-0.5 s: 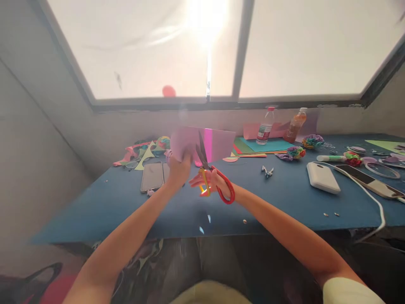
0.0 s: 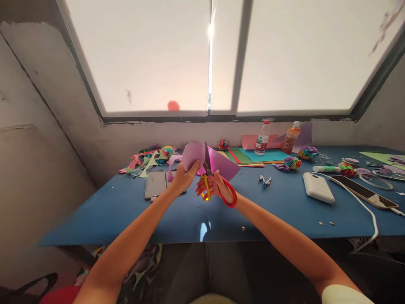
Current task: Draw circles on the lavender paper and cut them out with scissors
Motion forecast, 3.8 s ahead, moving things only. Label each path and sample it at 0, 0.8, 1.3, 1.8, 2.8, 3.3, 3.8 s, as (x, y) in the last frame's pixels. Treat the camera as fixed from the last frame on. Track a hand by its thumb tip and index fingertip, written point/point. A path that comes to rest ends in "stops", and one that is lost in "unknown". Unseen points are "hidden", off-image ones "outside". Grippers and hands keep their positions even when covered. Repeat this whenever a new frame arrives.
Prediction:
red and yellow scissors: (209, 173) (208, 174) (198, 167) (203, 170) stops
lavender paper sheet: (210, 160) (215, 165) (203, 160) (202, 158) (197, 157) (196, 157) (192, 155)
right hand: (217, 171)/(198, 187) (216, 173)/(195, 188) (206, 158)/(188, 180) (211, 167)/(193, 183) (213, 167)/(195, 183) (210, 168)/(200, 184) (209, 168)/(205, 184)

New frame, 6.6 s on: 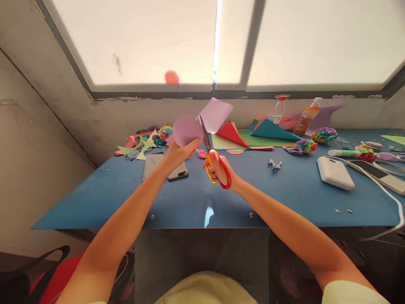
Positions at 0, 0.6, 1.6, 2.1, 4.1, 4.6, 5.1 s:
red and yellow scissors: (209, 150) (210, 150) (208, 150) (208, 151) hidden (220, 165) (223, 166)
lavender paper sheet: (215, 115) (200, 108) (184, 166) (186, 164) hidden hidden hidden
lavender paper circle: (187, 132) (186, 128) (185, 130) (185, 132) hidden hidden (216, 144)
left hand: (201, 140)/(189, 151) (195, 138)/(190, 145) stops

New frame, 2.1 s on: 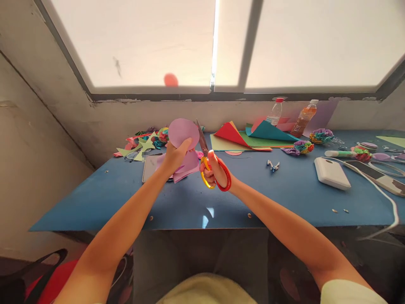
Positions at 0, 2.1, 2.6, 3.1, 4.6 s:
red and yellow scissors: (206, 152) hidden (218, 166) (222, 167) (222, 167)
lavender paper sheet: (185, 165) hidden hidden hidden (177, 173)
lavender paper circle: (184, 133) hidden hidden (214, 146) (235, 147)

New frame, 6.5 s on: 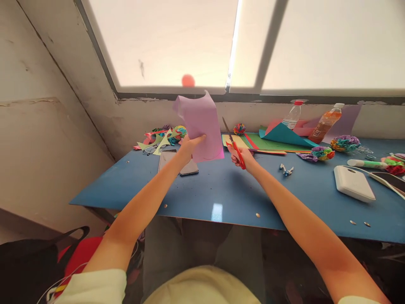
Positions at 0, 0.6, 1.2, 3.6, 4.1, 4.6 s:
red and yellow scissors: (234, 145) (228, 147) (225, 147) stops
lavender paper sheet: (202, 127) (208, 140) (207, 142) hidden (208, 148) (208, 147)
right hand: (227, 147)/(230, 156) (219, 155)/(224, 157) stops

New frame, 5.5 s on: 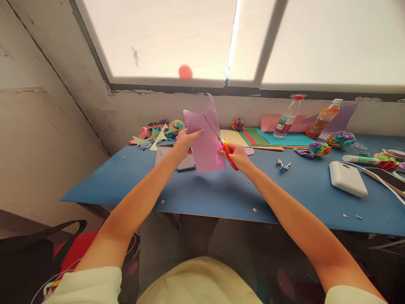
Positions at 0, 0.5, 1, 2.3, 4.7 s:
red and yellow scissors: (222, 142) (237, 137) (239, 138) (228, 145) (221, 152)
lavender paper sheet: (206, 139) (215, 140) (220, 139) (185, 113) (182, 117)
left hand: (206, 130)/(202, 130) (226, 157)/(221, 157) (225, 153)/(222, 157) (200, 126)/(203, 139) (217, 141)/(215, 154)
right hand: (218, 152)/(224, 155) (226, 142)/(231, 145) (231, 141)/(233, 151) (228, 147)/(215, 157) (232, 147)/(212, 171)

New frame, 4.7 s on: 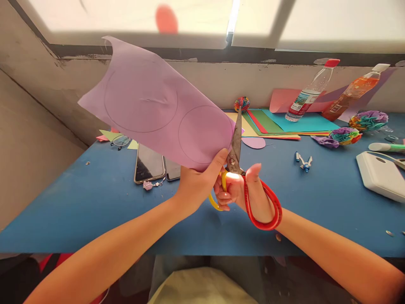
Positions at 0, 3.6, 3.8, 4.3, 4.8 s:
red and yellow scissors: (234, 166) hidden (242, 165) (244, 165) (246, 165)
lavender paper sheet: (161, 106) (180, 111) (181, 112) (172, 99) (170, 82)

